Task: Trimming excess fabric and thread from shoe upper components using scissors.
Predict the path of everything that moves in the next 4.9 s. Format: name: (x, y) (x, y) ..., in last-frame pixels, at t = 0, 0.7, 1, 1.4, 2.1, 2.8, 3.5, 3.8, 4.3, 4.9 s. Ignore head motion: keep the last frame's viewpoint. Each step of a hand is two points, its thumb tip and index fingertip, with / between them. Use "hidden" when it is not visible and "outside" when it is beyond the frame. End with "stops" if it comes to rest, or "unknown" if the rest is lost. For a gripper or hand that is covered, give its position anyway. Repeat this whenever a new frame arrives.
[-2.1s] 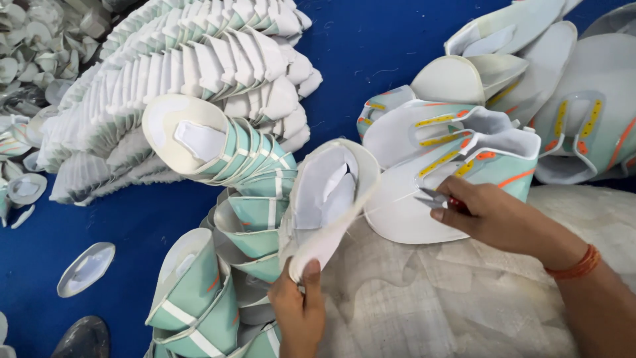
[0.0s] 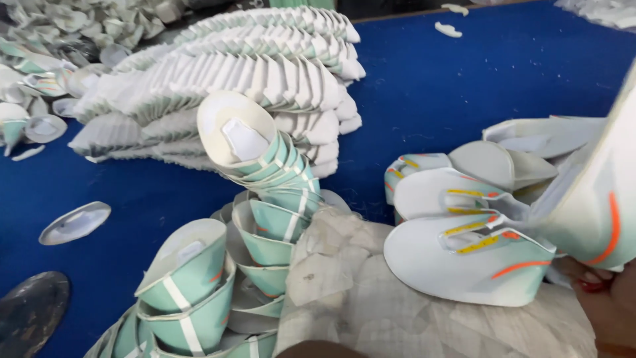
red-handled thread snips: (594, 285) outside (613, 257) (556, 247) (505, 283) (459, 316) (454, 313) (446, 305) (444, 331) (451, 332)
mint and white shoe upper: (594, 199) outside stops
mint and white shoe upper: hidden (507, 214) (479, 309) (466, 310) (457, 286) (449, 279) (446, 277) (447, 280) (449, 284) (454, 286)
mint and white shoe upper: (467, 259) (393, 236) (449, 217) stops
left hand: outside/(621, 315) (470, 249)/(456, 227) (381, 173)/(389, 171) outside/(461, 313) (444, 270)/(442, 274) (439, 263)/(437, 272) (426, 251)/(427, 263) (416, 249)/(419, 256) (490, 290)/(492, 265) (475, 283)/(472, 277)
right hand: (618, 232)/(606, 243) outside (572, 258)/(573, 252) (523, 246)/(531, 245) (511, 294)/(531, 278) (460, 334)/(477, 329) (451, 328)/(472, 318) (450, 324)/(467, 318) (440, 342)/(458, 332) (454, 352)/(470, 338)

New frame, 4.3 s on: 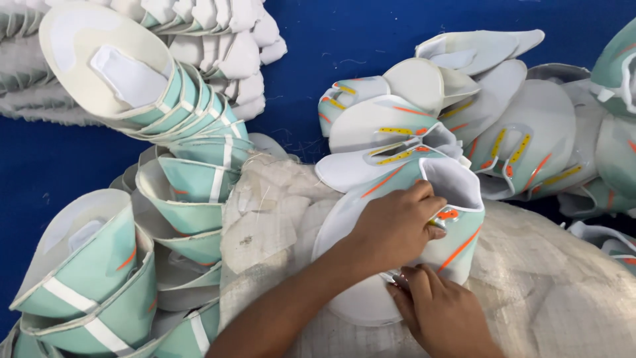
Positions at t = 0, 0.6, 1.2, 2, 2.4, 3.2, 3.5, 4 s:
red-handled thread snips: (396, 279) (403, 278) (455, 248) (478, 236) (495, 236) (548, 253) (535, 247) hidden
mint and white shoe upper: (402, 237) (407, 237) (401, 237) (406, 241) (411, 242) (454, 252) (444, 251) (475, 246)
left hand: (442, 234)/(441, 207) (426, 229)/(422, 222) (421, 233)/(416, 222) (372, 184)/(372, 166) (401, 207)/(376, 168) (417, 242)/(402, 171) (404, 228)/(399, 173) (482, 343)/(515, 329)
right hand: (394, 291)/(410, 278) (407, 297)/(421, 280) (444, 263)/(471, 250) (479, 254)/(489, 242) (487, 253)/(502, 242) (531, 272)/(537, 240) (522, 268)/(520, 240) (533, 260)/(533, 245)

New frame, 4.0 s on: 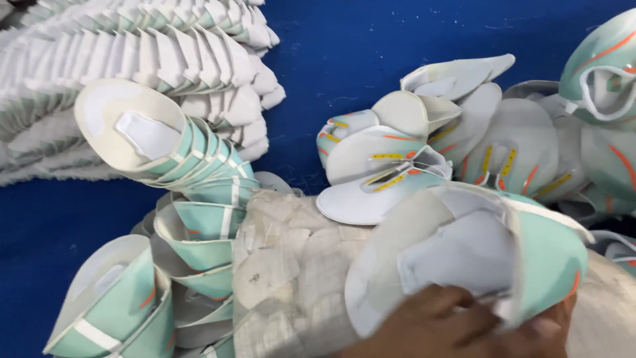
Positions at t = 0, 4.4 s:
mint and white shoe upper: (462, 261) (386, 267)
left hand: (475, 355)/(500, 337) (450, 295)/(448, 288)
right hand: (524, 270)/(523, 255) (468, 284)/(466, 257)

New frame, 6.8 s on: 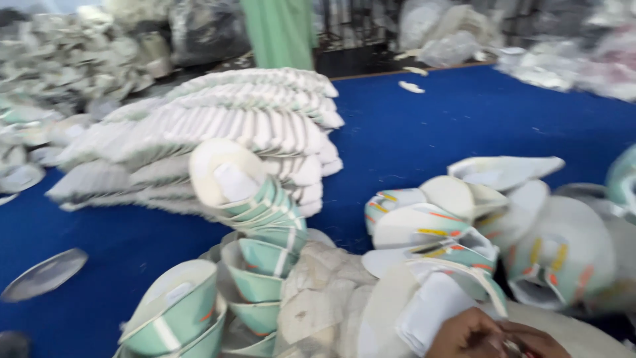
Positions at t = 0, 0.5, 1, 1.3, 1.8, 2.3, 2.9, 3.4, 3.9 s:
red-handled thread snips: (522, 350) outside outside outside outside outside outside (531, 305) (522, 317)
mint and white shoe upper: (427, 303) (423, 308) (434, 305) (452, 343) (454, 344) (452, 346) (449, 345) (456, 343) (454, 310)
left hand: (497, 345)/(494, 341) outside/(484, 343) (490, 357)/outside (505, 341)/(504, 340) (522, 355)/(518, 356) (519, 357)/(512, 357) outside outside (438, 282)/(435, 266)
right hand: (512, 347)/(502, 329) outside/(512, 350) outside outside outside outside outside (501, 314)/(529, 294) (508, 308)/(498, 305)

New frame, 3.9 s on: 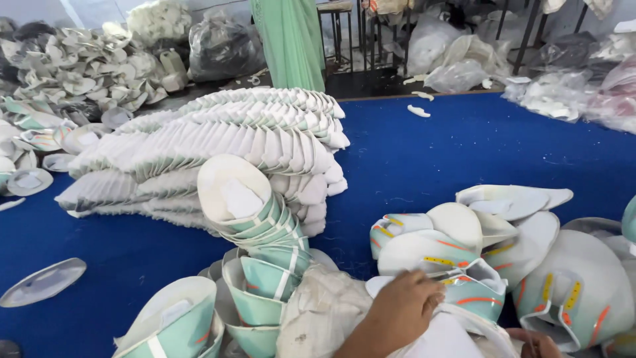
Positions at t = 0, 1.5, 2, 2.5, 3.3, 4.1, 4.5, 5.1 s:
red-handled thread snips: (532, 348) outside (561, 356) outside outside (555, 357) (503, 329) (459, 329)
mint and white shoe upper: (457, 333) outside outside outside outside outside outside outside
left hand: (437, 300)/(435, 284) (430, 303)/(426, 299) (417, 288)/(416, 298) (432, 304)/(427, 304) (428, 305)/(423, 302) (424, 289)/(427, 287) (439, 301)/(437, 300) (429, 311)/(439, 306)
right hand: (517, 336)/(507, 333) (514, 354)/(526, 337) (519, 355)/(530, 338) (516, 352)/(527, 339) (514, 355)/(524, 339) (516, 346)/(526, 333) (493, 340)/(519, 322) (448, 340)/(467, 325)

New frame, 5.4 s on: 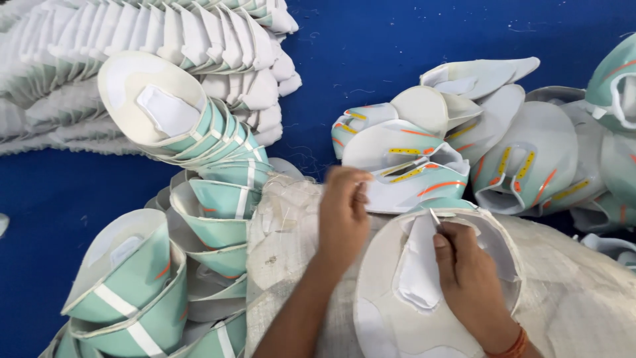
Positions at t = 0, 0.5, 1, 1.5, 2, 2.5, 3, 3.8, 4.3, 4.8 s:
red-handled thread snips: (438, 223) (424, 244) (432, 245) (423, 247) (420, 228) (459, 315) (437, 308) (428, 304) (434, 314) (434, 318)
mint and white shoe upper: (437, 280) (434, 282) (444, 285) (445, 286) (447, 285) (447, 281) (442, 283) (441, 284) (451, 286) (442, 289)
left hand: (371, 200)/(376, 182) (383, 227)/(389, 221) (400, 225)/(403, 206) (385, 228)/(393, 222) (389, 232)/(395, 226) (408, 303)/(419, 300) (412, 295)/(410, 295) (412, 297)/(409, 297) (415, 266)/(412, 244) (354, 208)/(337, 197)
right hand: (434, 241)/(444, 230) (416, 257)/(435, 233) (422, 261)/(440, 236) (413, 264)/(429, 240) (424, 248)/(430, 236) (459, 331)/(476, 312) (447, 326)/(462, 316) (437, 318)/(454, 312) (434, 330)/(452, 315) (433, 335)/(449, 314)

